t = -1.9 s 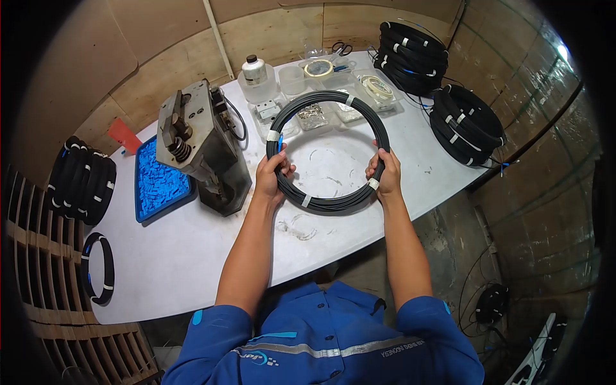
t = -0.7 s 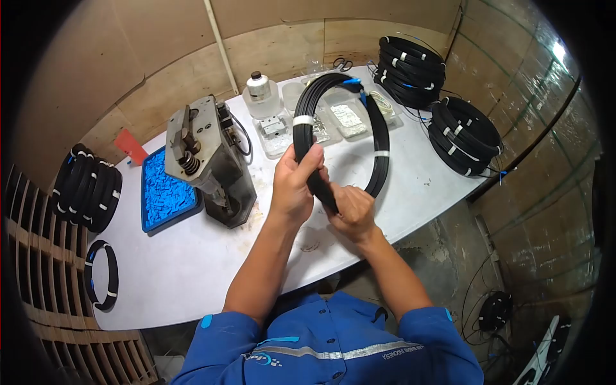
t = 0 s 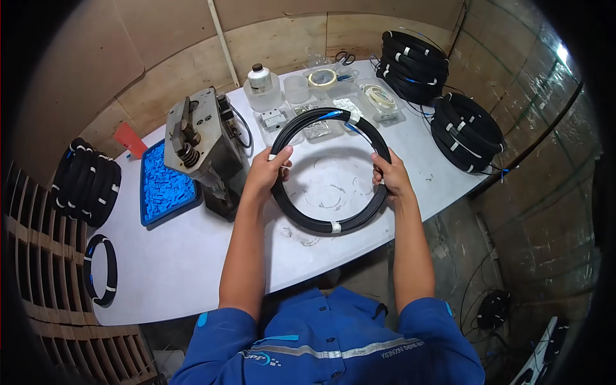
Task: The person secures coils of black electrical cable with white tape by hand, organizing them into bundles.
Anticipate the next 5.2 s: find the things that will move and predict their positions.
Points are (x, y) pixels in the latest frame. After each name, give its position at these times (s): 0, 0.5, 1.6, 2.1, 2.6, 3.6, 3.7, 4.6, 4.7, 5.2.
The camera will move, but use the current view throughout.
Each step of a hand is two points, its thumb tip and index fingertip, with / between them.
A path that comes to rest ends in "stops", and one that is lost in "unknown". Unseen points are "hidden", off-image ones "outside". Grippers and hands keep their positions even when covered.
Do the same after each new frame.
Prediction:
left hand: (290, 146)/(288, 158) (294, 135)/(279, 137) (269, 163)/(278, 165) (272, 163)/(282, 162) (276, 165)/(286, 165) (269, 165)/(280, 163) stops
right hand: (373, 155)/(375, 156) (362, 150)/(364, 146) (383, 156)/(364, 155) (387, 159)/(366, 156) (391, 163)/(371, 154) (384, 169)/(371, 156) (385, 168)/(371, 156) (373, 165)/(372, 161) (373, 165)/(372, 163) (382, 160)/(374, 160)

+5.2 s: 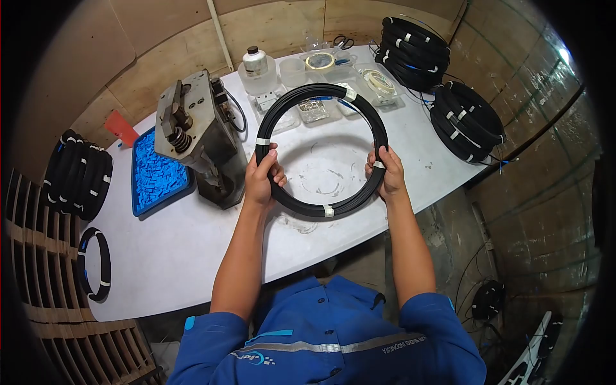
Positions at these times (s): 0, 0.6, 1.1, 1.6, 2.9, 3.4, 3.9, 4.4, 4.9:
black cable coil with white tape and blue connectors: (322, 150) (325, 152) (325, 153) (325, 154) (323, 154) (324, 156) (335, 139) (346, 96) (332, 126)
right hand: (383, 146)/(374, 145) (380, 147)/(377, 145) (381, 147)/(377, 144) (380, 147)/(379, 147) (380, 146)/(376, 150) (381, 144)/(376, 149) (394, 153)/(390, 149) (315, 163)/(339, 144) (395, 138)/(396, 126)

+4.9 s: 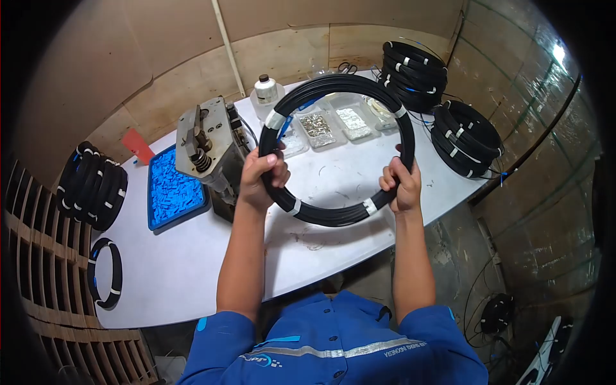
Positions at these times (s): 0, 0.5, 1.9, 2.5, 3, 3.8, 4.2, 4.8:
black cable coil with white tape and blue connectors: (337, 150) (333, 140) (340, 130) (329, 137) (333, 152) (329, 124) (332, 130) (331, 130)
left hand: (272, 156)/(284, 145) (290, 163)/(283, 167) (288, 166)/(285, 169) (268, 157)/(263, 160) (274, 142)/(266, 152) (281, 165)/(280, 175) (279, 167)/(278, 174) (276, 136)/(264, 145)
right hand: (393, 159)/(395, 148) (384, 165)/(389, 156) (394, 175)/(398, 170) (396, 149)/(395, 139) (385, 155)/(392, 154) (380, 159)/(393, 150) (387, 157)/(393, 147) (388, 138)/(395, 136)

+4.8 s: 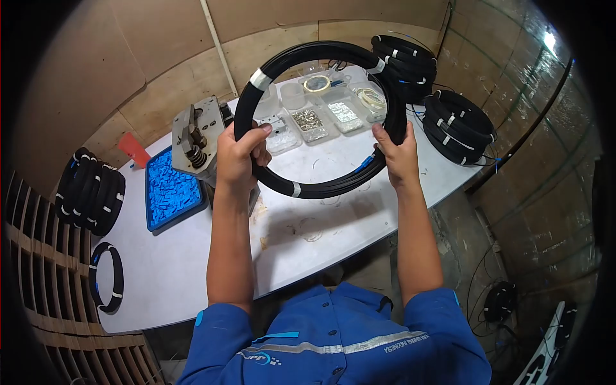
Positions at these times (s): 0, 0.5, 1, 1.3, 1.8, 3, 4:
black cable coil with white tape and blue connectors: (321, 120) (323, 116) (325, 121) (325, 126) (334, 107) (329, 109) (332, 120)
left hand: (268, 128)/(256, 137) (271, 121)/(260, 129) (278, 110)/(264, 119) (280, 102)/(268, 113) (285, 149)/(286, 146) (284, 145)/(275, 152) (272, 129)/(265, 129)
right hand: (378, 126)/(385, 124) (382, 133)/(377, 127) (388, 125)/(381, 125) (381, 128)/(379, 133) (375, 142)/(380, 146) (374, 145)/(373, 146) (400, 128)/(399, 131)

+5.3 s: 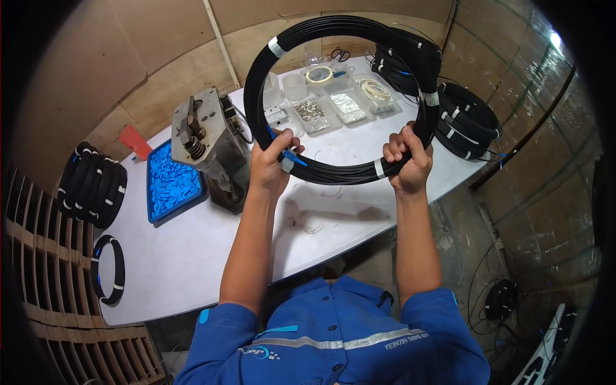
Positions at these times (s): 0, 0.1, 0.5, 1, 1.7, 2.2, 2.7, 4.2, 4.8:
black cable coil with white tape and blue connectors: (341, 100) (340, 101) (338, 104) (339, 110) (330, 127) (334, 138) (340, 121) (331, 131) (331, 94)
left hand: (287, 132)/(284, 134) (286, 134)/(283, 139) (285, 141)/(279, 143) (298, 150)/(284, 143) (274, 133)/(269, 139) (285, 141)/(281, 131) (287, 138)/(282, 121) (276, 135)/(272, 138) (281, 131)/(279, 134)
right hand: (408, 130)/(407, 132) (408, 131)/(407, 132) (405, 132)/(403, 134) (400, 134)/(400, 142) (396, 117)/(393, 112) (386, 127)/(394, 126) (396, 126)/(403, 128) (388, 127)/(394, 123) (384, 132)/(391, 132)

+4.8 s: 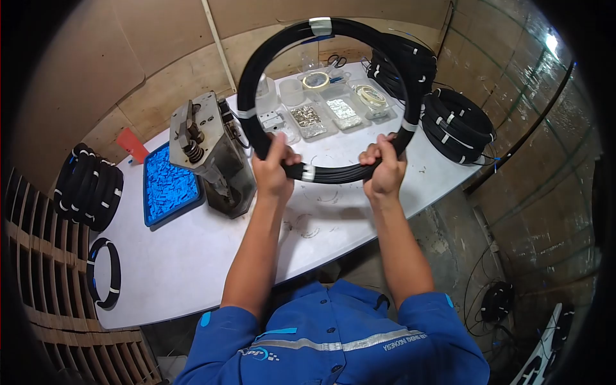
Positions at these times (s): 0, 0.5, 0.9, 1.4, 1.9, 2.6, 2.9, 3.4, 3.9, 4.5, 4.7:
black cable coil with white tape and blue connectors: (329, 100) (320, 123) (324, 125) (325, 126) (318, 101) (322, 119) (322, 118) (318, 124) (316, 131) stops
left hand: (280, 136)/(278, 138) (263, 134)/(263, 137) (268, 134)/(267, 137) (262, 125)/(263, 123) (265, 138)/(266, 150) (266, 137)/(262, 146) (265, 136)/(260, 145) (261, 130)/(255, 140) (265, 132)/(256, 142) stops
right hand: (380, 137)/(387, 137) (376, 111)/(386, 89) (380, 116)/(385, 116) (380, 125)/(388, 132) (368, 140)/(371, 146) (377, 108)/(377, 103) (377, 106)/(376, 102) (382, 111)/(377, 115) (373, 123)/(371, 119) (376, 127)/(375, 122) (377, 129)/(378, 127)

